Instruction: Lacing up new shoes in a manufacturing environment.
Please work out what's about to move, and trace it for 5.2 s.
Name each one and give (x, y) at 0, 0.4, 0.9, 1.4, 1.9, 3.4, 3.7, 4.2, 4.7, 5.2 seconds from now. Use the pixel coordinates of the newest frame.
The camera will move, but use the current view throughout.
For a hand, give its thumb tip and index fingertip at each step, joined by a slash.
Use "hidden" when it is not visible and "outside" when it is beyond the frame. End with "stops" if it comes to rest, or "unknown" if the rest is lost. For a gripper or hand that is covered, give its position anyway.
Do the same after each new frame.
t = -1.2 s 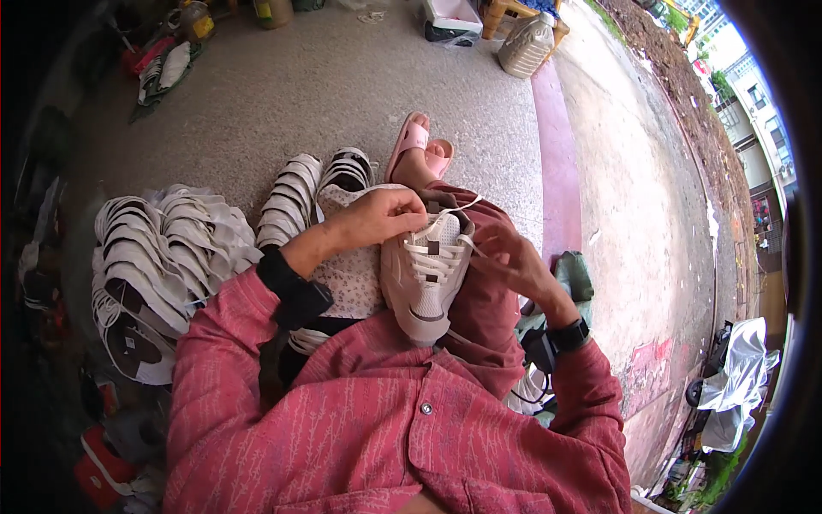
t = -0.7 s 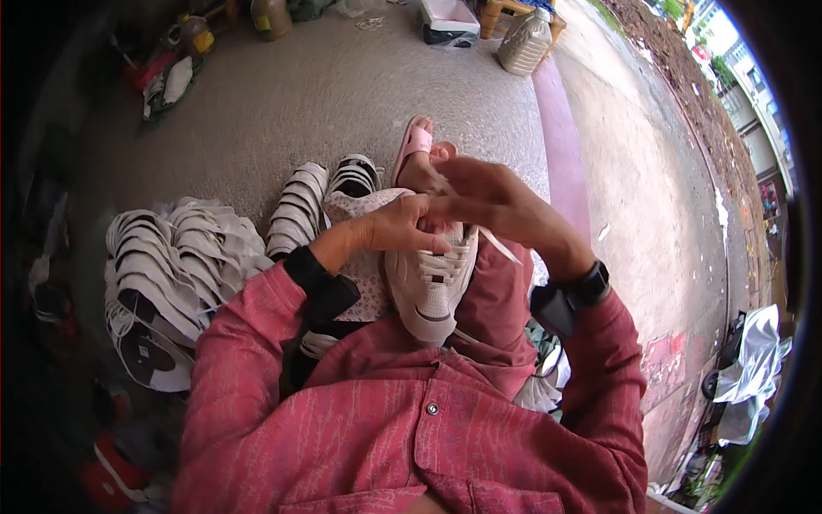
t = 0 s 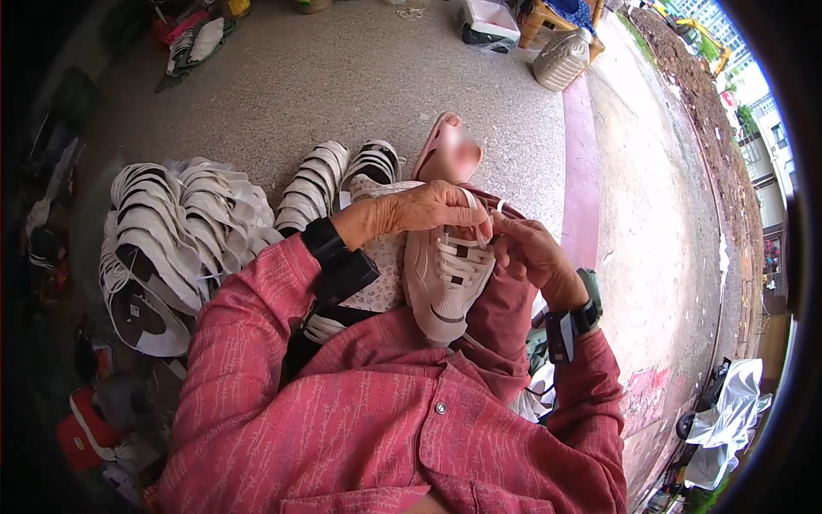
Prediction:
left hand: (483, 218)/(487, 237) (468, 203)/(478, 222) (331, 169)/(347, 169) (279, 170)/(295, 159) (284, 147)/(304, 141) (423, 227)/(422, 230) (428, 225)/(421, 235) (443, 220)/(433, 220) (431, 236)/(437, 222) (446, 245)/(443, 234)
right hand: (502, 212)/(490, 233) (549, 227)/(538, 222) (604, 268)/(595, 256) (612, 262)/(607, 242) (593, 252)/(584, 242) (486, 256)/(485, 250) (485, 257)/(487, 252) (484, 260)/(485, 255) (474, 222)/(471, 212) (528, 191)/(530, 199)

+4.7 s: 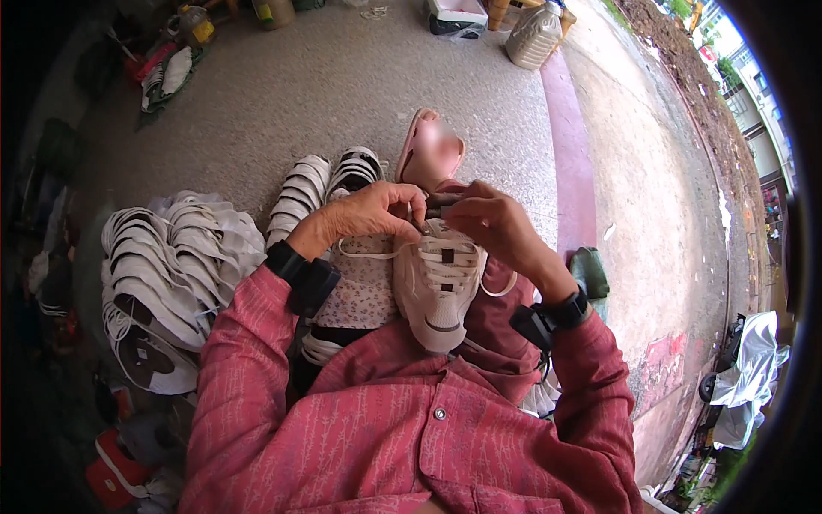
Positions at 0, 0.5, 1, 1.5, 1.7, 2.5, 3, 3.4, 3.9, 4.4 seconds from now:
left hand: (415, 244)/(419, 229) (431, 252)/(427, 240) (423, 238)/(419, 247) (467, 238)/(467, 232) (469, 236)/(469, 232) (433, 177)/(432, 182) (437, 171)/(437, 175) (394, 261)/(391, 243) (415, 258)/(417, 242) (426, 273)/(418, 261)
right hand: (456, 224)/(451, 215) (512, 182)/(514, 189) (522, 215)/(524, 219) (485, 250)/(482, 262) (505, 241)/(491, 252) (464, 211)/(461, 195) (479, 225)/(476, 207) (478, 251)/(475, 239) (468, 246)/(462, 237) (475, 256)/(474, 249)

